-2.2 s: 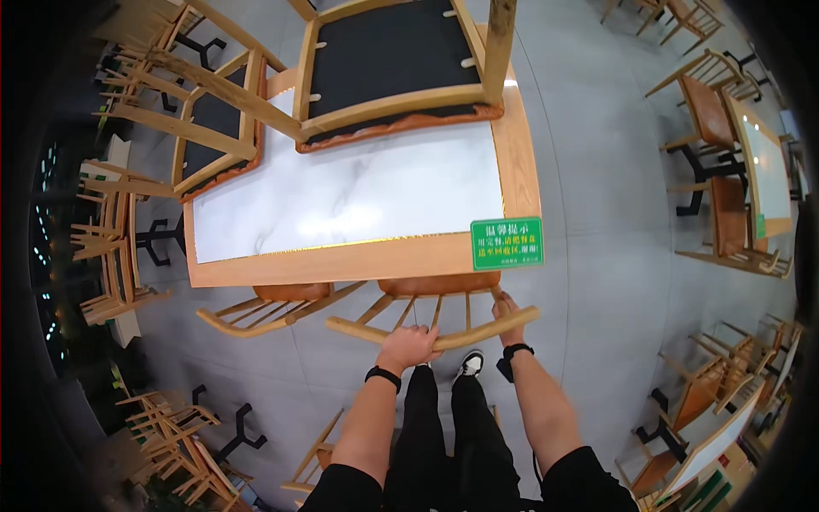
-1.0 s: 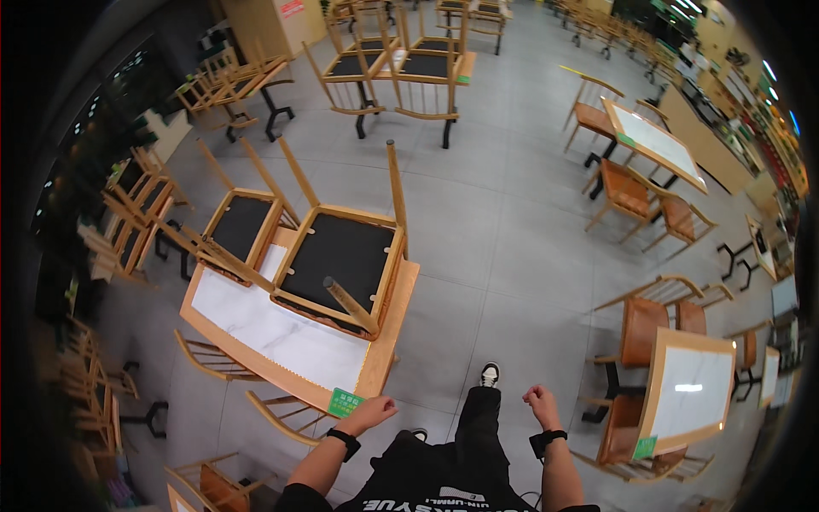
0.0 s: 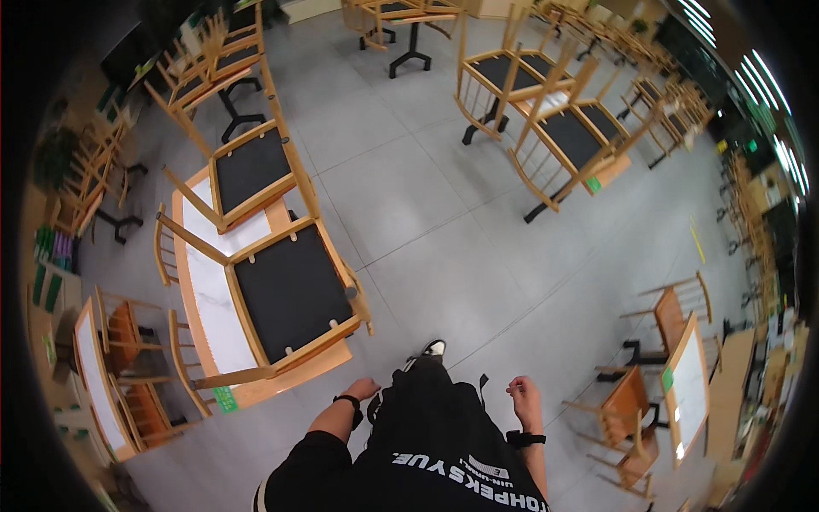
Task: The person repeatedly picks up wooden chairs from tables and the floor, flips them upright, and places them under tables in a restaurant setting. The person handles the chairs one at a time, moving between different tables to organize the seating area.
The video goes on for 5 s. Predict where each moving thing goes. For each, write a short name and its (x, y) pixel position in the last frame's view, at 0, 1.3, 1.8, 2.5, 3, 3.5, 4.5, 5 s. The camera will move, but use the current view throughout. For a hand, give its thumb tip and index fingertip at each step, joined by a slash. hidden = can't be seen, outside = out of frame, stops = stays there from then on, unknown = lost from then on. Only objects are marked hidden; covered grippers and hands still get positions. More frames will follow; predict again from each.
wooden chair with orange seat: (292, 292) (292, 292) (292, 292) (306, 290) (274, 307) (269, 347) (276, 326) (277, 330)
left hand: (378, 389)/(371, 387) (486, 358)/(491, 357) (506, 358)/(516, 347) (516, 328)/(521, 324) (494, 366)/(498, 361) (405, 401)/(402, 399) (347, 454)/(346, 435) (362, 446)/(360, 425)
right hand: (515, 387)/(514, 384) (428, 227)/(428, 229) (388, 277)/(378, 273) (382, 290)/(377, 291) (330, 316)/(337, 314) (303, 359)/(311, 358) (363, 376)/(365, 372) (342, 395)/(339, 392)

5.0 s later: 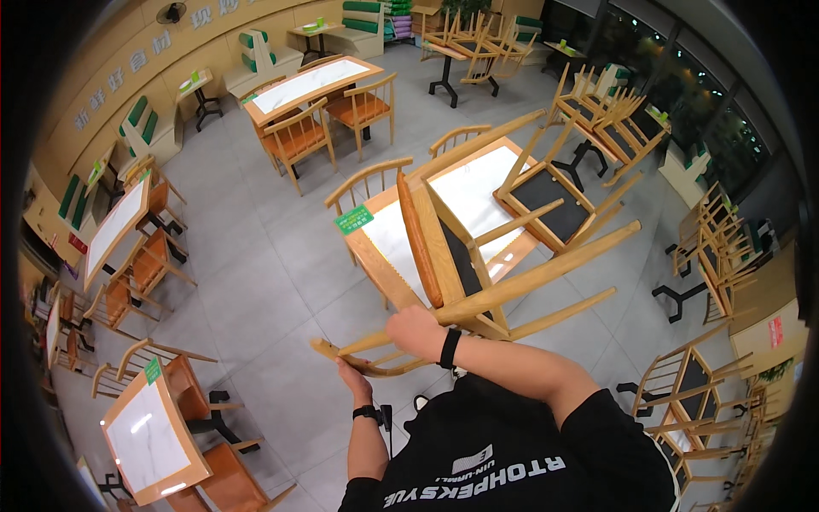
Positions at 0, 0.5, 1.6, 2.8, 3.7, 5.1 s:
wooden chair with orange seat: (445, 266) (461, 247) outside (483, 379) (501, 347) (484, 312)
left hand: (333, 360)/(352, 356) (386, 358)/(385, 358) outside (528, 406)/(516, 408) (538, 399)/(531, 392) (513, 330)/(505, 329)
right hand: (401, 336)/(404, 333) (447, 326)/(457, 307) outside (517, 376)/(520, 366) (553, 363)/(550, 365) (518, 297)/(518, 302)

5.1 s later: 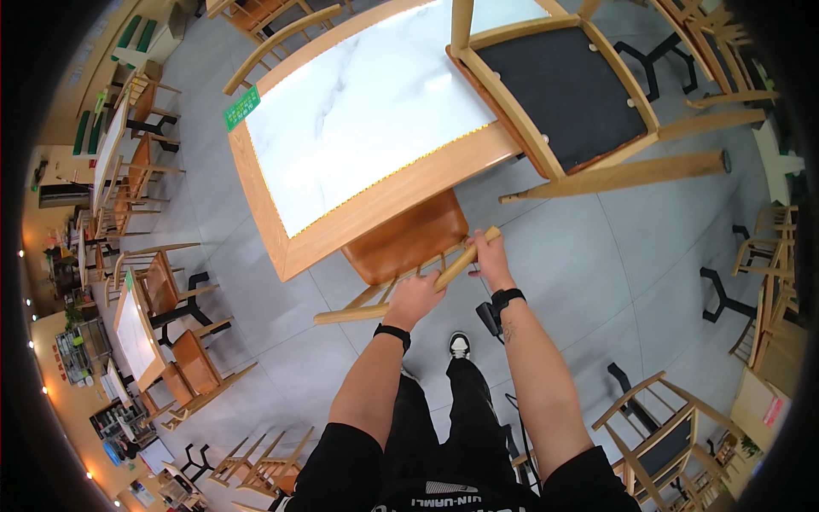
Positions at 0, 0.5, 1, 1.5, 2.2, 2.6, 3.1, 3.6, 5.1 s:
wooden chair with orange seat: (561, 96) (561, 96) (561, 96) (561, 96) (556, 102) (565, 99) (577, 76) (617, 42) (678, 53)
left hand: (445, 287)/(435, 280) (445, 290)/(438, 282) (443, 295)/(436, 286) (434, 302)/(420, 285) (538, 396)/(528, 399) (558, 402)/(550, 407) (504, 330)/(498, 327) (558, 263)/(542, 263) (563, 160)/(540, 164)
right hand: (476, 233)/(482, 237) (475, 236)/(486, 243) (472, 242)/(484, 250) (582, 236)/(585, 237) (542, 210)/(537, 205) (543, 200)/(537, 200) (561, 161)/(555, 165) (635, 106)/(630, 113) (664, 122)/(650, 128)

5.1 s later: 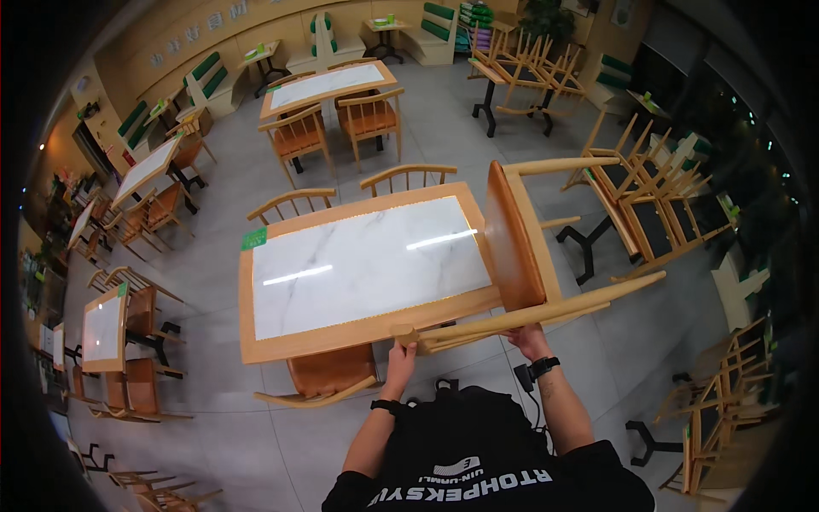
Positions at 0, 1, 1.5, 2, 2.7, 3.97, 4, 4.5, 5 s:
wooden chair with orange seat: (522, 262) (541, 257) (547, 245) (596, 277) (556, 386) (452, 359) (452, 358) (449, 354) (452, 345)
left hand: (416, 341)/(409, 341) (465, 375)/(453, 356) (482, 368)/(472, 352) (542, 365)/(539, 349) (537, 434)/(527, 425) (480, 395)/(479, 389) (480, 393)/(479, 386) (476, 381)/(476, 374) (492, 362)/(478, 355)
right hand: (524, 312)/(512, 318) (508, 346)/(517, 337) (539, 331)/(546, 320) (600, 314)/(606, 310) (582, 392)/(585, 386) (501, 370)/(501, 367) (500, 367)/(500, 365) (499, 359)/(497, 354) (494, 405)/(492, 395)

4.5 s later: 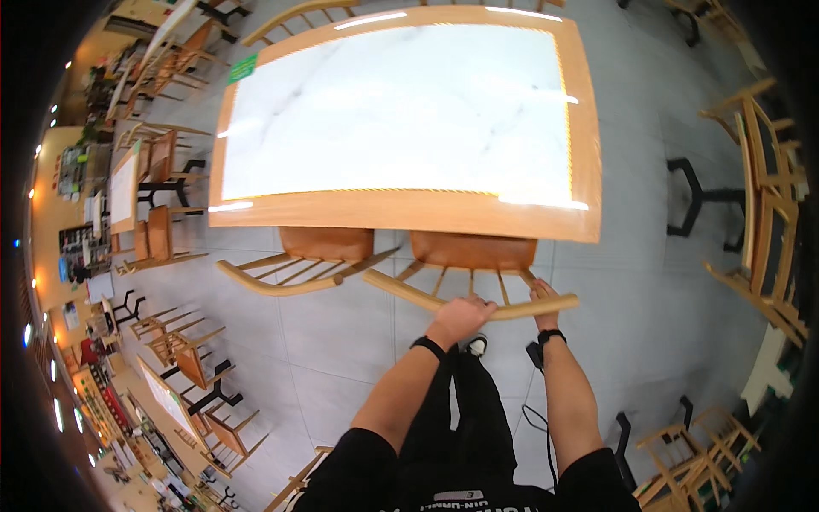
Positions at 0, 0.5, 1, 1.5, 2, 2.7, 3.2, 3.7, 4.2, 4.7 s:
left hand: (483, 320)/(487, 310) (514, 310)/(501, 288) (368, 330)/(370, 326) (437, 425)/(444, 419) (505, 456)/(507, 449) (542, 485)/(543, 477) (554, 480)/(555, 472) (556, 493)/(559, 485) (561, 488)/(564, 480) (582, 475)/(582, 467)
right hand: (532, 292)/(534, 284) (499, 342)/(506, 325) (475, 328)/(477, 310) (491, 314)/(487, 298) (472, 378)/(467, 369) (473, 487)/(465, 479) (469, 495)/(471, 488) (490, 457)/(488, 452) (498, 455)/(495, 451) (501, 479)/(491, 473)

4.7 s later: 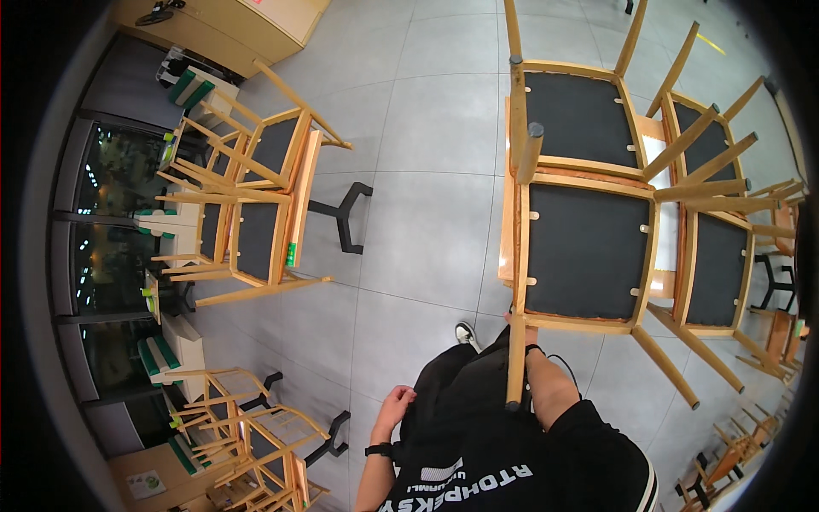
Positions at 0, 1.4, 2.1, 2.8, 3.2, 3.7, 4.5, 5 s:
wooden chair with orange seat: (584, 253) (592, 262) (592, 276) (604, 280) (555, 301) (339, 371) (259, 409) (291, 384)
left hand: (410, 391)/(412, 391) (402, 335)/(406, 336) (432, 281)/(434, 284) (477, 320)/(471, 322) (450, 336)/(448, 335) (351, 385)/(358, 388) (303, 434)/(284, 431) (320, 421)/(324, 416)
right hand: (504, 315)/(517, 306) (539, 321)/(541, 314) (546, 331)/(542, 326) (545, 349)/(542, 342) (517, 367)/(514, 360) (377, 414)/(376, 408) (324, 388)/(323, 390) (346, 348)/(341, 353)

